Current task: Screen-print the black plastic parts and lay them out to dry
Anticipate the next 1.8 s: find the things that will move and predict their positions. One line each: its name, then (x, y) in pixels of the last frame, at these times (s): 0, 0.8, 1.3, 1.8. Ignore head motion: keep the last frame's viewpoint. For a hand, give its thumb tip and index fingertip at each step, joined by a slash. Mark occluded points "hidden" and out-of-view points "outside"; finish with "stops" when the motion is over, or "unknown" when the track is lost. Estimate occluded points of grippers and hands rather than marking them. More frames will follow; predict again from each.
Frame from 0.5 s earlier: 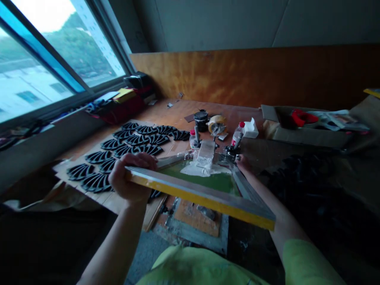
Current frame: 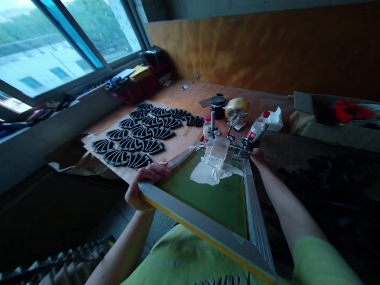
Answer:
yellow-edged printing screen frame: (205, 194) (212, 193) (216, 191) (217, 187)
clear plastic squeegee: (217, 151) (217, 151) (214, 163) (215, 156)
left hand: (134, 182)/(158, 182) (138, 193)/(159, 192) (142, 196)/(160, 197) (142, 189)/(160, 194)

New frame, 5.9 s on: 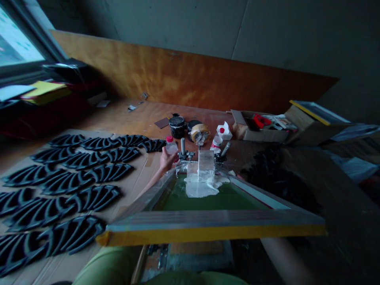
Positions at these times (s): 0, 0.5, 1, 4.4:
red-capped clear solvent bottle: (172, 150) (180, 181) (193, 226) (181, 156)
white wiping tissue: hidden (231, 204) (220, 218) (218, 221)

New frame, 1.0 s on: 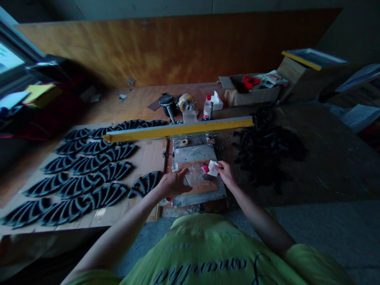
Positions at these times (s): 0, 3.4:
red-capped clear solvent bottle: (191, 175) (171, 123)
left hand: (189, 187)/(187, 175) (161, 121)/(156, 122)

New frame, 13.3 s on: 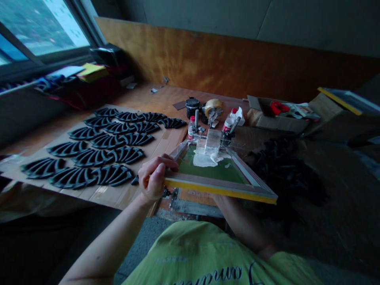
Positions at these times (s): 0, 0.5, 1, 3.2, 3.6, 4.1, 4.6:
yellow-edged printing screen frame: (211, 169) (216, 165) (245, 143) (201, 187) (200, 187) stops
clear plastic squeegee: (213, 142) (213, 142) (213, 142) (213, 142) (198, 170) (194, 170) (189, 183)
left hand: (162, 167)/(176, 171) (162, 163)/(178, 166) (163, 118)/(181, 127) (179, 184)/(180, 175) stops

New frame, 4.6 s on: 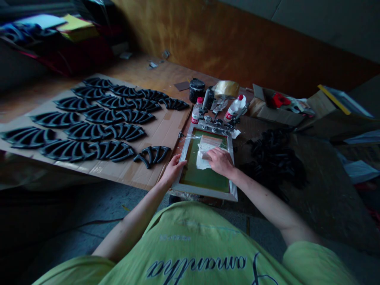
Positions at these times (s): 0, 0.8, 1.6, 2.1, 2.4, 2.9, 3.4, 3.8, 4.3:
yellow-edged printing screen frame: (206, 163) (205, 162) (205, 163) (232, 130) (243, 116) stops
clear plastic squeegee: (207, 155) (209, 151) (213, 156) (222, 113) hidden hidden hidden hidden hidden
black ribbed plastic part: hidden hidden hidden (212, 163) (211, 161) (180, 164) (151, 162) (134, 162) (135, 160)
left hand: (187, 161)/(185, 156) (186, 163)/(183, 158) (185, 162)/(183, 158) (181, 113)/(193, 117) (186, 115)/(192, 116) (177, 159)/(178, 166) unknown
right hand: (208, 158)/(208, 159) (209, 157)/(207, 158) (206, 162)/(206, 160) (234, 142)/(233, 145) (210, 163)/(214, 163) (227, 163)/(226, 163) (247, 169)/(249, 171) stops

